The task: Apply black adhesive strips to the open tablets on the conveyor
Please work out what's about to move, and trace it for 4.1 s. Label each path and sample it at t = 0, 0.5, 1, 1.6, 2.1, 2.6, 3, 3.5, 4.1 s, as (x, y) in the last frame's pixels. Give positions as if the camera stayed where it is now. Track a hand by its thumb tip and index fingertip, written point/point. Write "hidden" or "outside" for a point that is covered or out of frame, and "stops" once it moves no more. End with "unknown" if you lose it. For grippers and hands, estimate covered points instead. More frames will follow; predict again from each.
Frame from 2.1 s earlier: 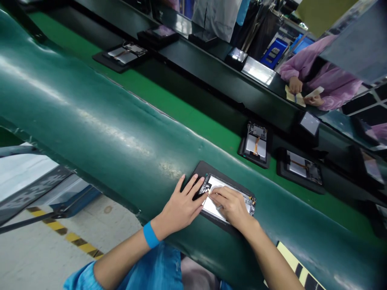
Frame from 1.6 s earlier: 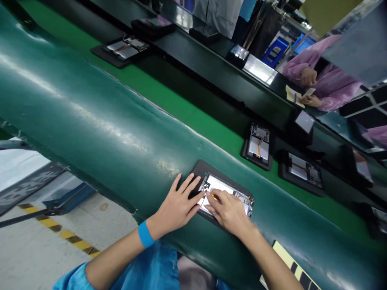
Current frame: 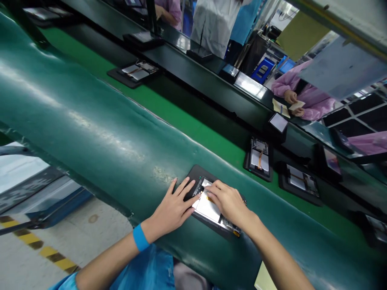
left hand: (193, 206)/(201, 196) (195, 208)/(201, 196) (185, 206)/(198, 195) (190, 234)/(198, 240) (193, 236)/(204, 238) (183, 203)/(192, 198) (187, 207)/(194, 202) (193, 209)/(199, 199) (197, 211)/(203, 194)
right hand: (210, 193)/(205, 190) (205, 194)/(206, 196) (215, 191)/(214, 188) (196, 212)/(193, 212) (215, 195)/(212, 198) (205, 194)/(206, 200) (203, 195)/(202, 198) (206, 192)/(206, 196) (209, 189)/(208, 195)

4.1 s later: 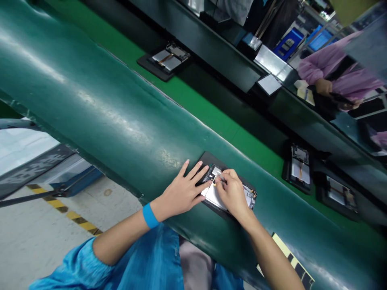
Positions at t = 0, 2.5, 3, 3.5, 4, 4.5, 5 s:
open tablet on black foam pad: (341, 194) (316, 195) (268, 195) (240, 186) (232, 184) stops
right hand: (219, 178)/(218, 183) (323, 210)/(319, 205) (282, 218)/(286, 210) (272, 208)/(280, 200) (235, 196)/(232, 179) (221, 185)/(220, 165) (218, 183)/(217, 165)

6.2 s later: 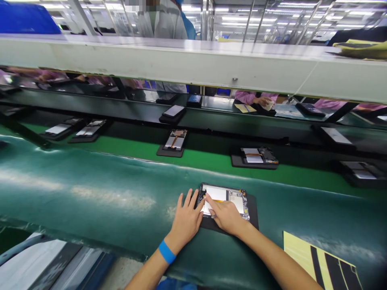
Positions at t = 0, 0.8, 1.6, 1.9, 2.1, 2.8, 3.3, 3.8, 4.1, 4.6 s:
open tablet on black foam pad: (224, 203) (224, 203) (224, 203) (224, 203) (224, 203) (224, 203) (224, 203) (223, 198) (237, 156) (248, 158)
left hand: (203, 211)/(205, 199) (202, 212)/(205, 199) (202, 212)/(206, 198) (199, 211)/(204, 199) (195, 211)/(198, 200) (200, 214)/(204, 202) (204, 213)/(206, 199) (198, 207)/(200, 192) (191, 206)/(193, 192) (187, 208)/(190, 194)
right hand: (212, 211)/(204, 196) (215, 208)/(205, 191) (215, 207)/(206, 188) (213, 199)/(209, 191) (208, 198)/(208, 201) (206, 194)/(207, 197) (212, 192)/(211, 187) (218, 227)/(214, 208) (233, 172)/(232, 164) (222, 176)/(220, 174)

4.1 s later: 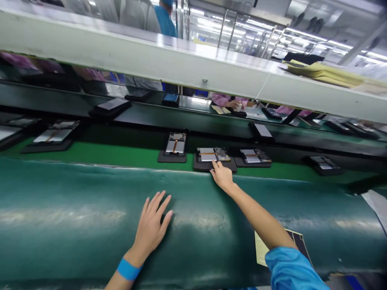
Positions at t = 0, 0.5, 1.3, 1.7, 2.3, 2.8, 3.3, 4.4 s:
open tablet on black foam pad: (176, 144) (176, 144) (180, 152) (182, 157) (181, 175) (181, 191) (181, 203) (205, 217)
left hand: (168, 212)/(171, 196) (164, 214)/(167, 200) (153, 222)/(160, 210) (153, 228)/(160, 214) (147, 232)/(154, 218) (154, 221)/(152, 208) (150, 212)/(151, 203) (183, 216)/(183, 215)
right hand: (211, 172)/(210, 164) (201, 176)/(199, 175) unknown

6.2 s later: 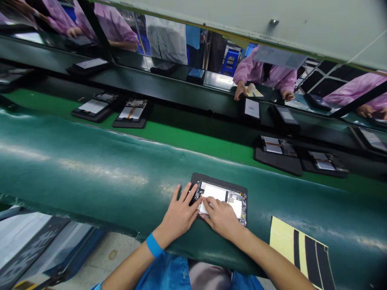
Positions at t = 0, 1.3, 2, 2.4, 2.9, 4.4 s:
left hand: (199, 210)/(204, 198) (194, 211)/(202, 196) (197, 221)/(200, 190) (196, 222)/(203, 192) (199, 221)/(201, 187) (184, 210)/(192, 195)
right hand: (203, 215)/(202, 199) (207, 213)/(205, 197) (201, 208)/(196, 208) (199, 210)/(197, 212) (203, 209)/(203, 213) (203, 198)/(203, 201)

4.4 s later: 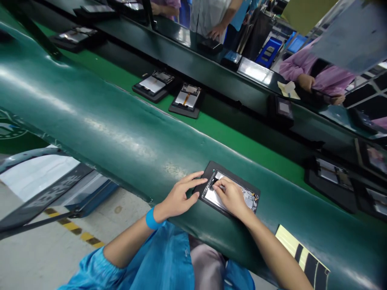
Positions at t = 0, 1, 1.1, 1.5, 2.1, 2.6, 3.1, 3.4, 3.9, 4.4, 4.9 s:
open tablet on black foam pad: (230, 194) (230, 194) (230, 194) (231, 193) (248, 174) (278, 164) stops
small black adhesive strip: hidden hidden hidden hidden (204, 180) (211, 178) (217, 176) (218, 176) (226, 178) (228, 182) (240, 172)
left hand: (197, 192)/(207, 181) (207, 198)/(216, 187) (208, 198)/(215, 187) (208, 186)/(213, 171) (187, 174)/(211, 163) (209, 217)/(217, 171) (214, 221)/(220, 175) (214, 221)/(220, 176) (211, 206)/(217, 169) (208, 191)/(215, 165) (205, 189)/(214, 169)
right hand: (215, 187)/(214, 189) (220, 181)/(218, 184) (222, 179)/(220, 183) (222, 201)/(223, 189) (234, 182)/(241, 168) (230, 188)/(234, 172) (217, 196)/(221, 180) (217, 195)/(222, 181) (221, 196)/(231, 181) (221, 199)/(234, 187) (224, 199)/(243, 179)

